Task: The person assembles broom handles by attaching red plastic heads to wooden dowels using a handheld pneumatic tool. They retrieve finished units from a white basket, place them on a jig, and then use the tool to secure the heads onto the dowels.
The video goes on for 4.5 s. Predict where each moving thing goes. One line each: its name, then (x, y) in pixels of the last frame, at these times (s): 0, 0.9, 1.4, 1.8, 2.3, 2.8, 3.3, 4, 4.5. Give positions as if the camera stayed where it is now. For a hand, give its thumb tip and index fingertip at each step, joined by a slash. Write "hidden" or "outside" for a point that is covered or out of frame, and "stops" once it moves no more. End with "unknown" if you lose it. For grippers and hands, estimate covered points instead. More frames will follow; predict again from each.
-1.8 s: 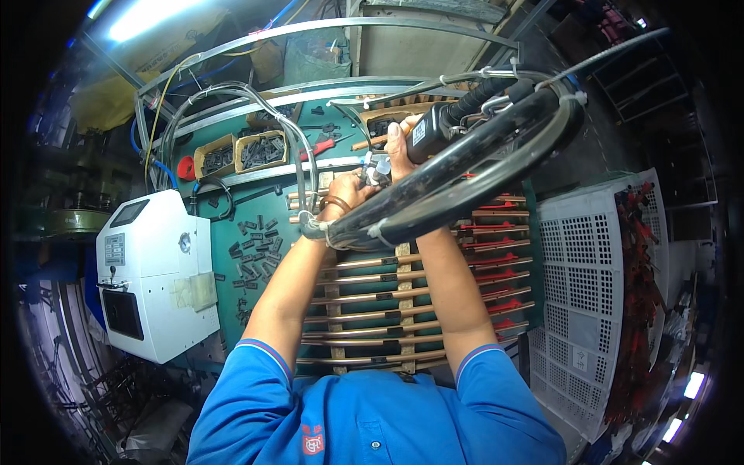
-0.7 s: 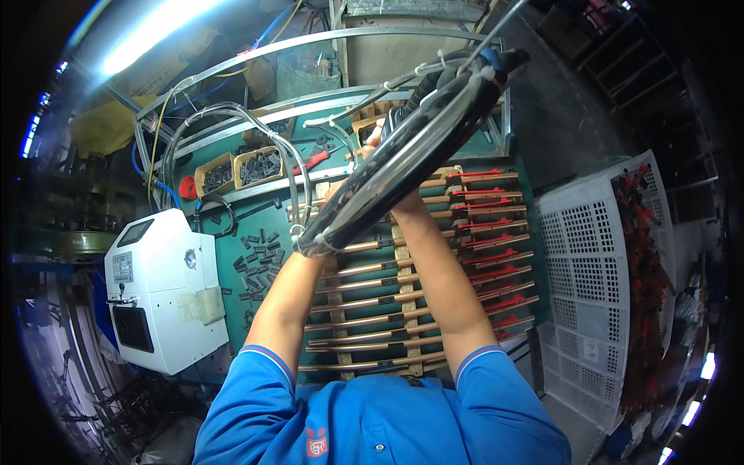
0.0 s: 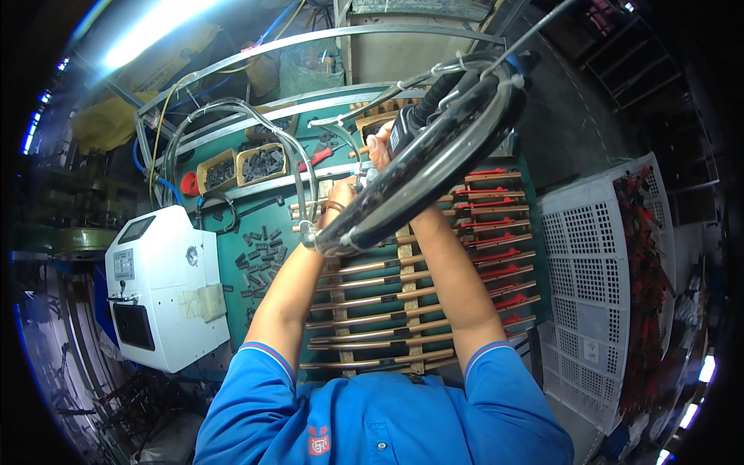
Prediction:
black pneumatic screwdriver with hoses: (406, 128) (408, 124) (454, 136) (455, 148) (435, 102) (435, 92) (435, 83) (424, 122) (416, 127)
left hand: (373, 191)/(362, 184) (381, 193)/(365, 197) (381, 193)/(379, 188) (367, 189)/(364, 182) (374, 194)/(373, 187) (374, 195)/(372, 189) (378, 196)/(375, 187) (379, 195)/(375, 191) (368, 193)/(364, 190)
right hand: (366, 142)/(381, 133) (375, 134)/(392, 120) (456, 125)/(446, 100) (442, 138)/(445, 109) (386, 110)/(407, 100) (423, 132)/(418, 95) (384, 104)/(404, 97) (380, 131)/(401, 112) (385, 137)/(388, 118)

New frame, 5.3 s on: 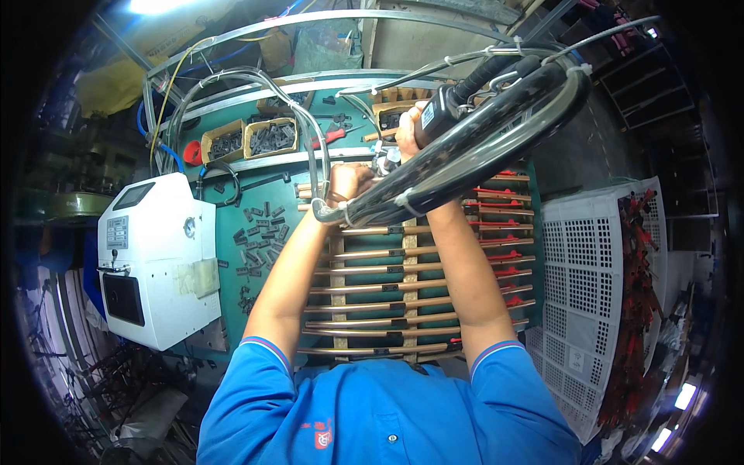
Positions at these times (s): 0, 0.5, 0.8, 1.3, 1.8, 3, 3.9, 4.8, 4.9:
black pneumatic screwdriver with hoses: (438, 116) (434, 121) (423, 127) (452, 81) (483, 33) (467, 58) stops
bundle of handles with red levers and black clips: (409, 267) (409, 267) (409, 267) (409, 267) (409, 267) (407, 272) (417, 273) (424, 259) (424, 258)
left hand: (371, 184)/(369, 174) (372, 185)/(373, 178) (372, 183)/(372, 177) (365, 178)/(365, 171) (366, 178)/(367, 175) (455, 344)/(452, 349) (437, 307)/(431, 305) (427, 287)/(427, 272) (427, 282)/(429, 267)
right hand: (415, 117)/(424, 106) (397, 140)/(411, 118) (385, 137)/(405, 119) (464, 62)/(484, 48) (453, 21)/(467, 20) (457, 240)/(459, 212) (434, 240)/(424, 220) (434, 220)/(426, 208) (433, 220)/(429, 208)

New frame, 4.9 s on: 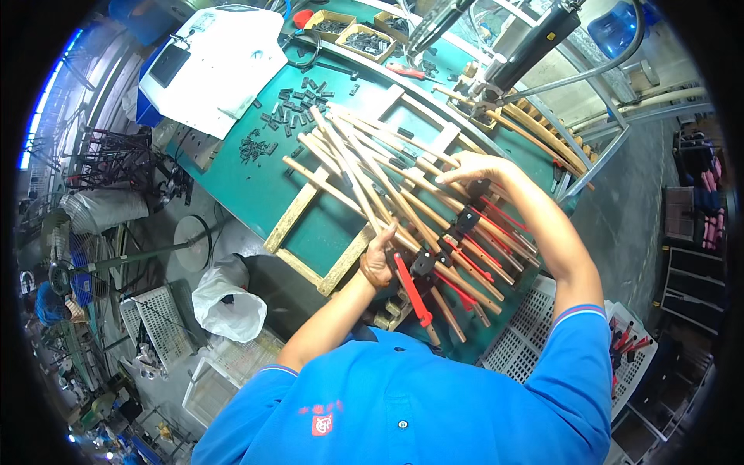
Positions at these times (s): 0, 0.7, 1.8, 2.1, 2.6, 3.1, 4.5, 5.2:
bundle of handles with red levers and black clips: (407, 215) (406, 216) (399, 236) (403, 229) (433, 282) (615, 453) (602, 426) hidden
left hand: (392, 230)/(404, 224) (402, 236)/(420, 229) (399, 244)/(416, 240) (392, 228)/(412, 223) (407, 287)/(428, 276) (601, 443)/(626, 410) (514, 374)/(525, 375) (279, 354)/(278, 349)
right hand: (437, 184)/(442, 180) (428, 204)/(430, 187) (418, 253)/(425, 237) (410, 229)/(417, 193) (436, 289)/(434, 241) (602, 460)/(642, 447) (581, 441)/(596, 435) (396, 158)/(397, 147)

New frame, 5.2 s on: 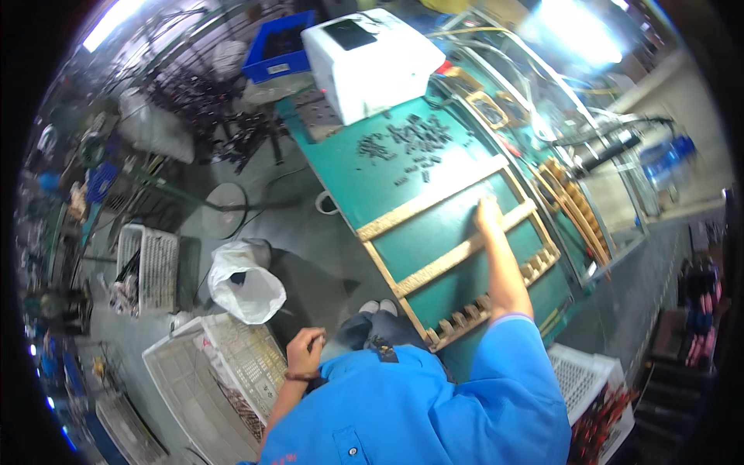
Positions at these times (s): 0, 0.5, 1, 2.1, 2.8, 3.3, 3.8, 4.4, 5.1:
bundle of handles with red levers: hidden (253, 421) (253, 421) (272, 407) (273, 407) (272, 409) (266, 400) (246, 422) (183, 420)
left hand: (317, 340)/(320, 334) (307, 377)/(307, 372) (278, 407)/(276, 404) (290, 412)/(290, 417) (286, 406)/(289, 415) (277, 409)/(289, 409) (273, 400)/(280, 397) (262, 426)/(266, 418) (204, 430)/(211, 411)
right hand: (476, 210)/(478, 202) (420, 154)/(421, 140) (283, 370)/(277, 371) (283, 389)/(282, 385) (291, 402)/(287, 394) (286, 411)/(283, 405) (279, 396)/(275, 393) (261, 422)/(257, 417) (218, 432)/(212, 414)

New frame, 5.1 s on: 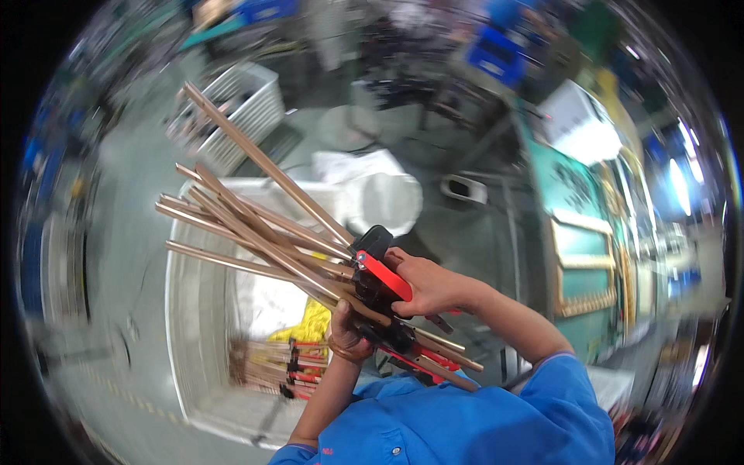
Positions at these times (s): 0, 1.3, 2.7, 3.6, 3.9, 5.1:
bundle of handles with red levers: (331, 270) (612, 251) (640, 261) stops
copper-colored handle with red lever: hidden hidden hidden (589, 258) (608, 273) (607, 275)
left hand: (341, 305)/(365, 282) (577, 275)/(568, 282) (601, 246)/(606, 249) (592, 240)/(593, 241) (607, 257)/(610, 259) (604, 257)/(608, 259)
right hand: (398, 311)/(385, 284) (583, 301)/(581, 290) (613, 310)/(609, 315) (595, 316)/(594, 316) (611, 324)/(616, 321) (608, 325)/(612, 324)

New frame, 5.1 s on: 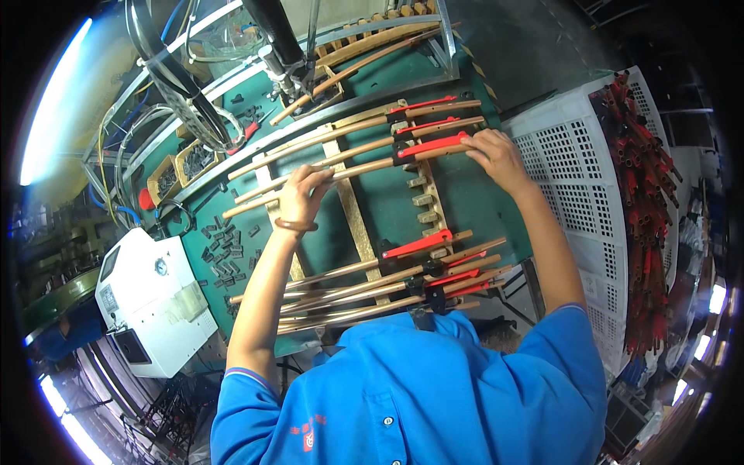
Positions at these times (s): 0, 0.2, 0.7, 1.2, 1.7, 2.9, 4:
copper-colored handle with red lever: (355, 267) (355, 267) (355, 267) (357, 267) (375, 179) (376, 185) (376, 185)
left hand: (333, 184)/(335, 173) (343, 181)/(344, 169) (347, 174)/(349, 164) (343, 276)/(344, 263) (372, 186)/(375, 169) (334, 213)/(330, 207) (341, 292)/(337, 274)
right hand: (473, 157)/(471, 144) (476, 153)/(472, 140) (475, 147)/(471, 135) (446, 250)/(448, 228) (474, 168)/(468, 155) (458, 182)/(461, 177) (461, 267)/(455, 246)

